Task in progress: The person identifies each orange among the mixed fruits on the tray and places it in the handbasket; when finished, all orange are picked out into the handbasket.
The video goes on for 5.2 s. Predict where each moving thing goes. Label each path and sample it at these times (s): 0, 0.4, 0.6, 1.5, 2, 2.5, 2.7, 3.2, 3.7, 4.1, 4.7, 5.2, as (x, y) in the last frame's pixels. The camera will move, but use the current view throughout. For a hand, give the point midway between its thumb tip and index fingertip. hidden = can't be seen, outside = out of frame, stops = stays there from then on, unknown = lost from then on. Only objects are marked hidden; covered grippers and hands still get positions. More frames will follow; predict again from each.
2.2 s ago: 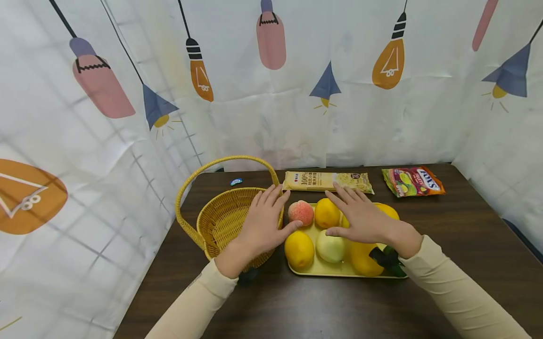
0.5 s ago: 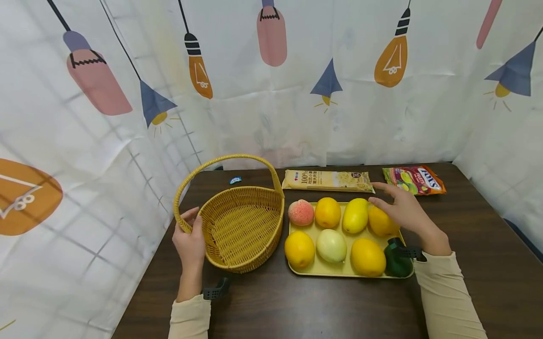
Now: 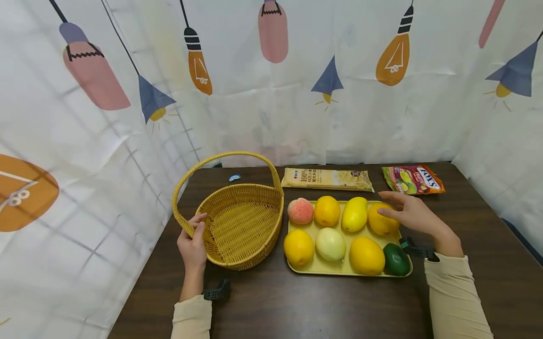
orange: (382, 218) (383, 218) (383, 218) (387, 209) (385, 190) (366, 188) (358, 190) (335, 199) (313, 211) (297, 220) (267, 223) (249, 228)
right hand: (373, 203) (374, 214) (373, 217) (378, 204) (378, 185) (360, 183) (352, 184) (327, 194) (302, 209) (285, 219) (253, 223) (234, 227)

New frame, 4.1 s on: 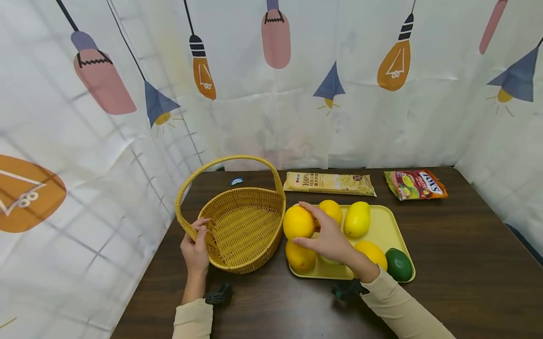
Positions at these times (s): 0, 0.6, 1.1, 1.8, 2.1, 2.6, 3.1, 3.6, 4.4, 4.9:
orange: (299, 223) (268, 226) (250, 231) (240, 231) (238, 226) (232, 227) (232, 234) (232, 239) (227, 243) (228, 242)
right hand: (287, 222) (255, 226) (236, 230) (225, 230) (223, 224) (219, 224) (218, 232) (218, 238) (214, 233) (219, 229)

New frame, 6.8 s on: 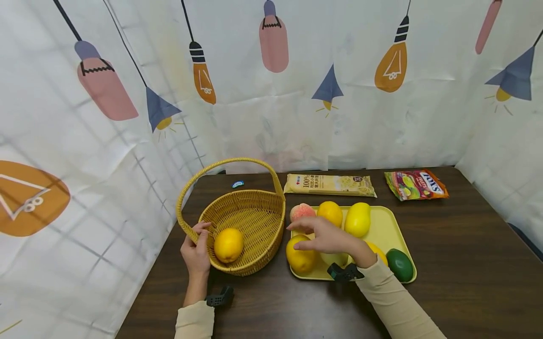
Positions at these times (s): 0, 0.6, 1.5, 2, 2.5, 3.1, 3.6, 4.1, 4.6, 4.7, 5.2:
orange: (301, 253) (300, 254) (301, 254) (300, 254) (302, 251) (297, 239) (290, 230) (276, 232) (269, 233) (268, 233) (256, 235)
right hand: (282, 241) (286, 256) (287, 257) (287, 257) (287, 253) (283, 241) (277, 230) (265, 232) (255, 235) (254, 235) (242, 236)

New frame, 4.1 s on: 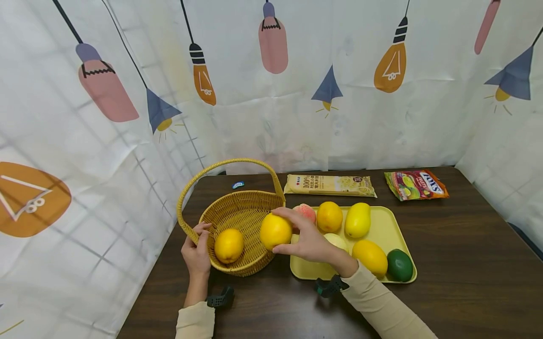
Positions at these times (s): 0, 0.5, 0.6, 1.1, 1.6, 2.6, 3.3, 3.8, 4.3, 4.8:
orange: (276, 232) (269, 233) (268, 233) (256, 235) (249, 228) (246, 219) (245, 218) stops
right hand: (265, 233) (256, 235) (254, 235) (242, 236) (235, 226) (235, 211) (233, 211) (233, 214) (235, 214) (244, 223)

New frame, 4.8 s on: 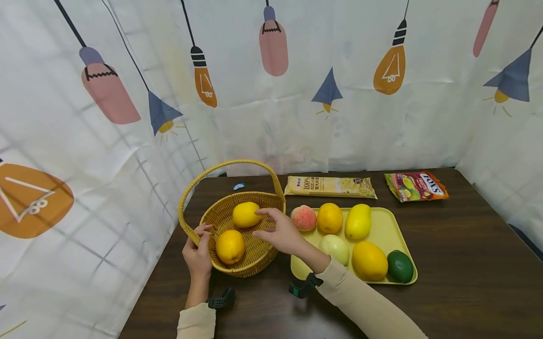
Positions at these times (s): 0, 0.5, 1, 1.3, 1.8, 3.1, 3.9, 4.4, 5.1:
right hand: (245, 225) (260, 239) (277, 242) (292, 236) (327, 232) (362, 236) (356, 256) (361, 259) (360, 252)

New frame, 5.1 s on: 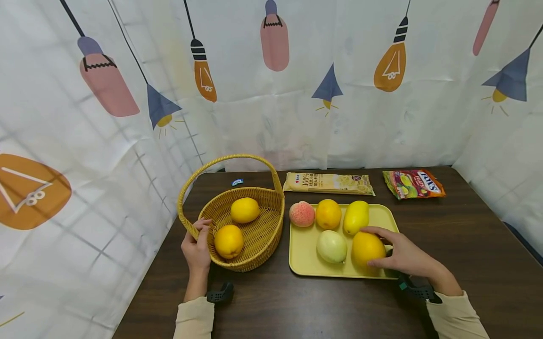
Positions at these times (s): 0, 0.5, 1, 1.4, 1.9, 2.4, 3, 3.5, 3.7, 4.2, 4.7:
orange: (368, 250) (365, 229) (346, 216) (328, 210) (304, 208) (282, 218) (275, 220) (269, 218) (265, 220) (260, 228) (258, 234)
right hand: (358, 247) (359, 227) (338, 215) (318, 207) (288, 209) (269, 215) (262, 218) (255, 215) (251, 217) (244, 228) (242, 234)

